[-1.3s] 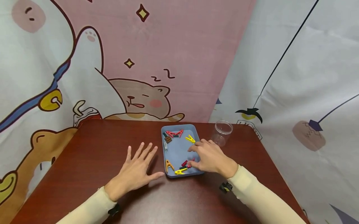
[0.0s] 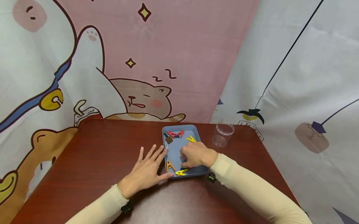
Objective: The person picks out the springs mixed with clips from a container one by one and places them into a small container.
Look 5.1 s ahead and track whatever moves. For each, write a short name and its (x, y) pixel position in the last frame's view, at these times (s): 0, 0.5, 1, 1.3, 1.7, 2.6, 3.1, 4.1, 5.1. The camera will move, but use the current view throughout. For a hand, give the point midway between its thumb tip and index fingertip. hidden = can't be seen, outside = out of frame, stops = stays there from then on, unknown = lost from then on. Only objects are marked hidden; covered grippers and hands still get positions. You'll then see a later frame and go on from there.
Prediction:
red spring: hidden hidden hidden (188, 155) (189, 153) (204, 144) (219, 132) (228, 128) (214, 141)
right hand: (186, 164) (187, 165) (188, 163) (188, 161) (190, 156) (207, 146) (222, 134) (231, 129) (231, 127)

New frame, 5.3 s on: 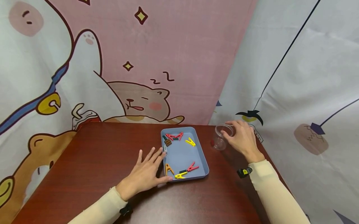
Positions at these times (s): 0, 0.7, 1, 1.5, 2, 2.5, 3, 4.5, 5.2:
dark green spring: (183, 171) (183, 171) (183, 171) (183, 171) (182, 170) (182, 170) (181, 169) (180, 160) (191, 149)
right hand: (229, 128) (212, 139) (201, 147) (190, 161) (186, 171) (186, 173) (184, 172) (183, 162) (193, 152)

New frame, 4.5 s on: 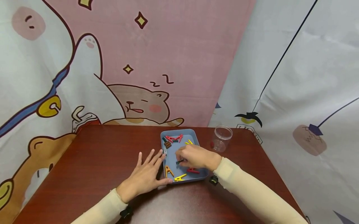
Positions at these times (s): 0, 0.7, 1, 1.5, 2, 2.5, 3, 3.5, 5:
dark green spring: (179, 162) (191, 151) (197, 146) (206, 138) (214, 132) (222, 128) (224, 130) (215, 148) (215, 148)
right hand: (183, 164) (192, 154) (198, 149) (209, 139) (218, 134) (226, 129) (228, 131) (227, 131) (220, 129)

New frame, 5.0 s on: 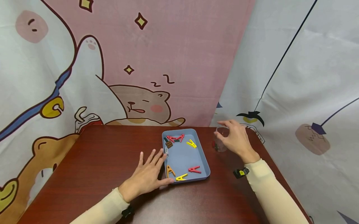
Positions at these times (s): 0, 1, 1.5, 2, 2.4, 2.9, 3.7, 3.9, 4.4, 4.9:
brown spring: (171, 144) (171, 144) (171, 144) (171, 144) (171, 143) (171, 144) (175, 145) (176, 146) (179, 144) (180, 142)
right hand: (221, 129) (188, 139) (179, 143) (175, 147) (175, 148) (174, 146) (178, 149) (179, 149) (180, 147) (181, 145)

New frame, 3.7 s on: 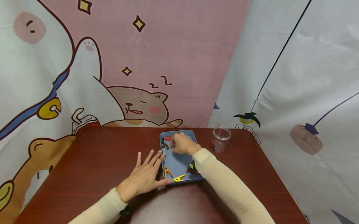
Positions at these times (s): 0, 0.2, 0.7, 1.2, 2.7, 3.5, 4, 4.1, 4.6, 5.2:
brown spring: (173, 146) (174, 147) (176, 145) (178, 143) (197, 135) (213, 131) (218, 130) (219, 129) (221, 130) hidden
right hand: (175, 149) (176, 150) (178, 148) (179, 146) (200, 136) (216, 132) (221, 131) (222, 131) stops

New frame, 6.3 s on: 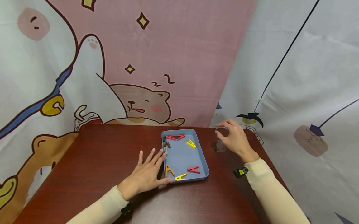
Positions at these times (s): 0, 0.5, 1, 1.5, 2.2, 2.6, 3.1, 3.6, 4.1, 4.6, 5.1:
brown spring: (168, 145) (168, 145) (168, 145) (168, 145) (168, 145) (168, 145) (169, 144) (169, 144) (172, 145) (173, 144) (177, 143)
right hand: (220, 130) (198, 136) (185, 141) (177, 144) (173, 146) (173, 145) (172, 145) (172, 146) (173, 146) (175, 146) (178, 145)

